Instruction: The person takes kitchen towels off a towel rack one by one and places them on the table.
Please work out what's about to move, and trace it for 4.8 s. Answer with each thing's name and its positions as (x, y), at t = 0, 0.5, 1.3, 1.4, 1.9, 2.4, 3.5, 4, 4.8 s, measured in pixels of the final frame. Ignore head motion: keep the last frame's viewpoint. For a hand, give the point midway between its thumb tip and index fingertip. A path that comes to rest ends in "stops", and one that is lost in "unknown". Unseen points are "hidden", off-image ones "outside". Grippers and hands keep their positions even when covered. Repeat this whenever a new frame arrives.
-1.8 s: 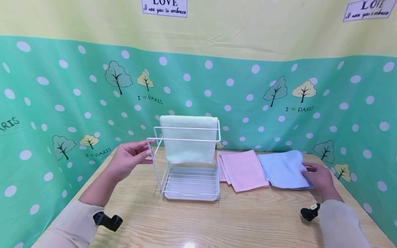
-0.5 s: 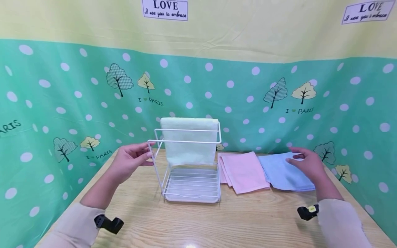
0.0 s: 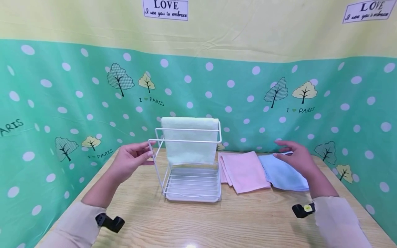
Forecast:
right hand: (274, 148) (261, 140) (231, 124) (228, 123) (216, 119) (206, 118) (188, 115) (189, 118) (190, 121)

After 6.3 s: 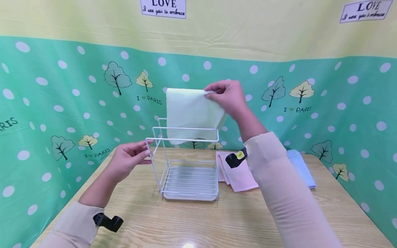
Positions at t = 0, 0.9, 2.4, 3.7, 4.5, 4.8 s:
light green towel: (193, 115) (205, 106) (242, 102) (263, 147) (262, 177) (258, 192)
right hand: (203, 92) (224, 88) (268, 82) (276, 122) (274, 154) (269, 167)

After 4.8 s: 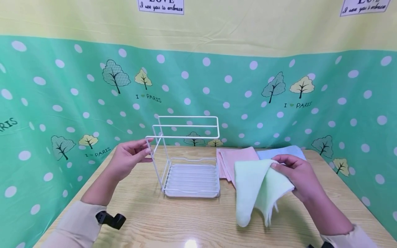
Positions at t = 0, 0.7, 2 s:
light green towel: (260, 188) (268, 196) (281, 207)
right hand: (271, 163) (281, 172) (301, 203)

